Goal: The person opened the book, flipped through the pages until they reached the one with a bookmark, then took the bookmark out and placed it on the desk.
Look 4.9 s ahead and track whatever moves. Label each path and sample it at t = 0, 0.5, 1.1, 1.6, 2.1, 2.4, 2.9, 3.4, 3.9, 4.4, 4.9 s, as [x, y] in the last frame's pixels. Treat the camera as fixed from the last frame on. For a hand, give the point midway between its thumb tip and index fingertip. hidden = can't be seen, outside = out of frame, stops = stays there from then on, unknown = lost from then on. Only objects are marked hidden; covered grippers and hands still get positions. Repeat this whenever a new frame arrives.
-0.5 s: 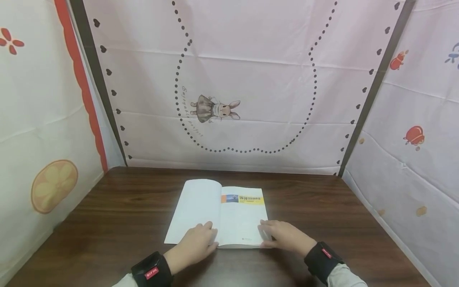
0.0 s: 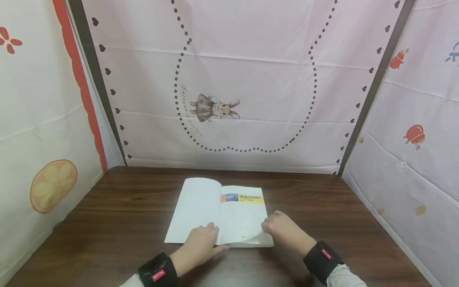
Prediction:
left hand: [213, 242] [218, 238] [213, 227] [197, 218] [195, 206] [209, 219] [211, 228] [209, 231] [216, 236] [215, 224] [200, 201]
right hand: [259, 229] [243, 213] [241, 201] [248, 236] [248, 236] [248, 236] [251, 236] [254, 227] [242, 210] [234, 201] [248, 227]

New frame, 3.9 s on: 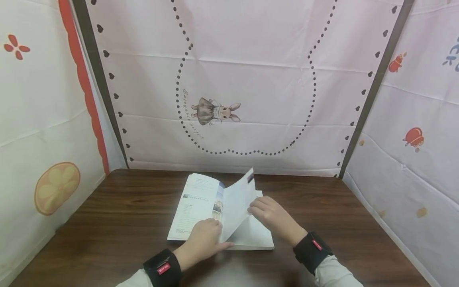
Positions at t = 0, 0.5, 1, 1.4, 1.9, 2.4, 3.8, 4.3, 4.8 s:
left hand: [217, 238] [215, 226] [201, 203] [216, 223] [210, 232] [210, 232] [214, 230] [201, 211] [205, 213]
right hand: [242, 212] [234, 203] [249, 229] [251, 240] [253, 239] [259, 234] [238, 207] [254, 239] [254, 242]

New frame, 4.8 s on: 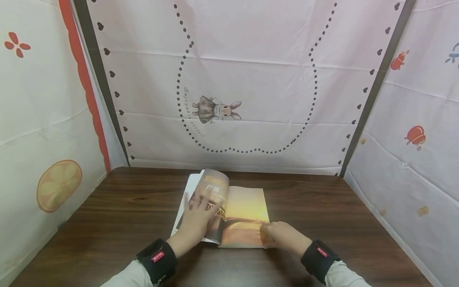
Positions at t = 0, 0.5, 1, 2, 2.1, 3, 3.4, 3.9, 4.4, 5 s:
left hand: [206, 211] [206, 232] [206, 234] [213, 232] [212, 230] [202, 205] [210, 226] [207, 226] stops
right hand: [254, 240] [256, 244] [256, 238] [236, 206] [235, 205] [253, 237] [253, 237] [253, 236] [238, 214] [225, 208]

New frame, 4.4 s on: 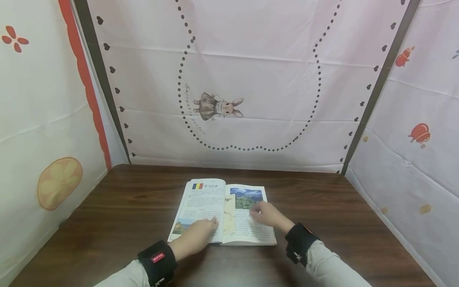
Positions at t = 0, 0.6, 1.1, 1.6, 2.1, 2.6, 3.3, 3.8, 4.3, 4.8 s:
cream paper bookmark: [229, 213] [230, 212] [228, 213] [239, 211] [277, 213] [289, 218] [289, 212] stops
left hand: [209, 227] [208, 226] [207, 227] [208, 226] [209, 224] [209, 224] [209, 224] [210, 224] [210, 223] [216, 237]
right hand: [240, 212] [226, 206] [223, 209] [235, 208] [272, 210] [283, 217] [255, 216] [251, 234] [258, 226] [240, 208]

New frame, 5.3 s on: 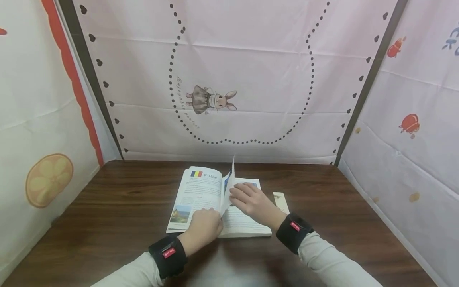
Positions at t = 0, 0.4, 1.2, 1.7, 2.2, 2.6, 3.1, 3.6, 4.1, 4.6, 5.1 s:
left hand: [209, 219] [199, 194] [209, 220] [209, 217] [214, 223] [214, 220] [204, 193] [213, 220] [204, 220] stops
right hand: [224, 197] [240, 204] [247, 224] [249, 225] [243, 205] [223, 197] [236, 206] [248, 225] [246, 226] [249, 226] [250, 219]

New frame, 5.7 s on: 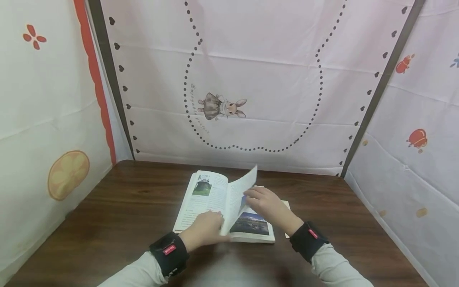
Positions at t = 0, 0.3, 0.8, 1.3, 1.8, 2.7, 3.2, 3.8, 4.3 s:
left hand: [218, 233] [218, 224] [204, 193] [216, 227] [212, 222] [220, 225] [206, 200] [215, 220] [210, 222]
right hand: [239, 205] [229, 199] [248, 223] [253, 230] [255, 230] [238, 199] [246, 211] [249, 228] [253, 225]

